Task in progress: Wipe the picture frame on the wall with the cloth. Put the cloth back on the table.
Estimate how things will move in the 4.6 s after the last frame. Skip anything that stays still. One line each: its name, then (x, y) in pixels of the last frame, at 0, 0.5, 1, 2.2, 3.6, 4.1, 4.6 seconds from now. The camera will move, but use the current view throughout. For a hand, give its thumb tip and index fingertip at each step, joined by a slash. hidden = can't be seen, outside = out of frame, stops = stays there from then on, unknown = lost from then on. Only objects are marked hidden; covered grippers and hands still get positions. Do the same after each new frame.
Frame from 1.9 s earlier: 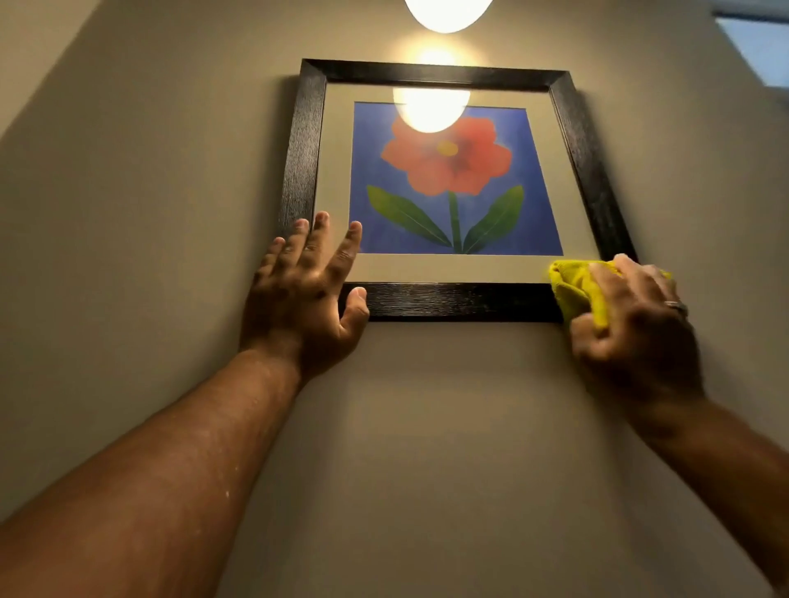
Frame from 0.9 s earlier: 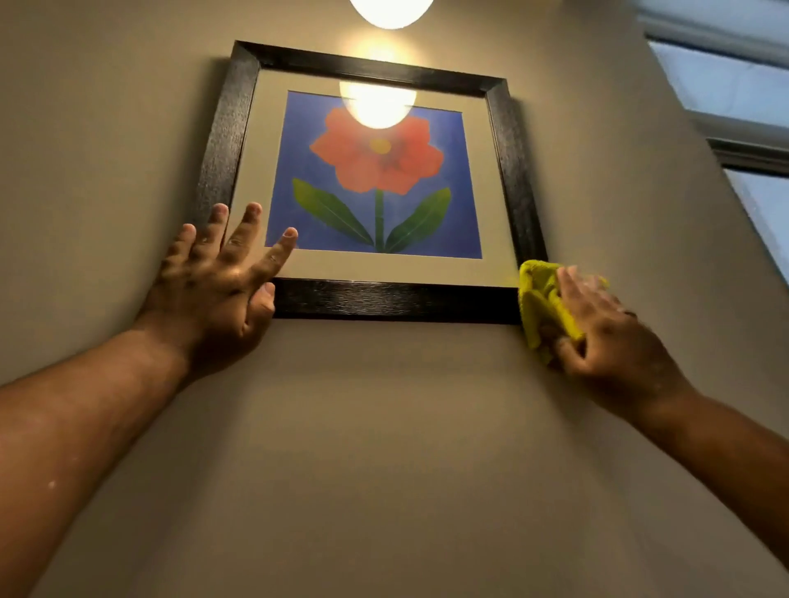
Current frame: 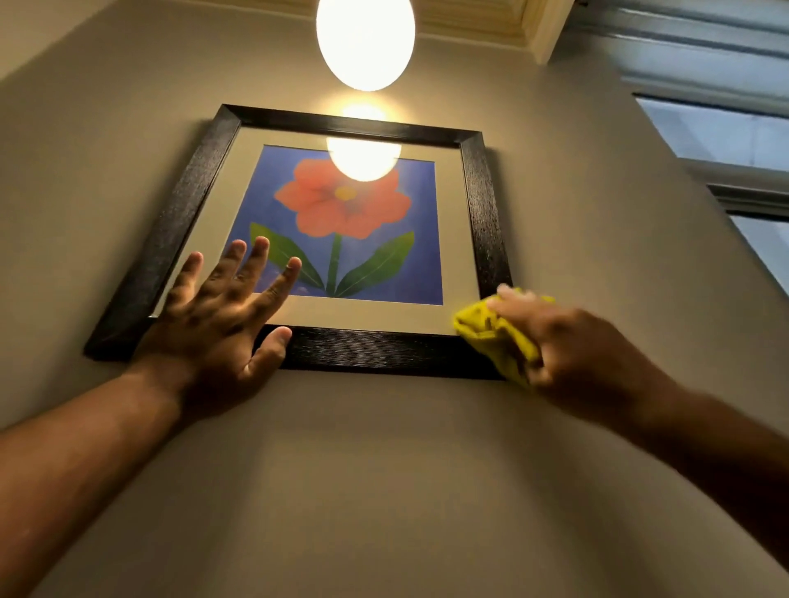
yellow cloth: (499, 335) (486, 316) (469, 217) (474, 340) (172, 520) hidden hidden
left hand: (284, 332)/(292, 258) (287, 333)/(287, 255) (287, 335)/(274, 259) (135, 427)/(142, 296) (49, 566)/(138, 416) unknown
right hand: (486, 329)/(478, 279) (499, 341)/(481, 288) (480, 243)/(480, 211) (475, 352)/(501, 315) (161, 520)/(157, 468) unknown

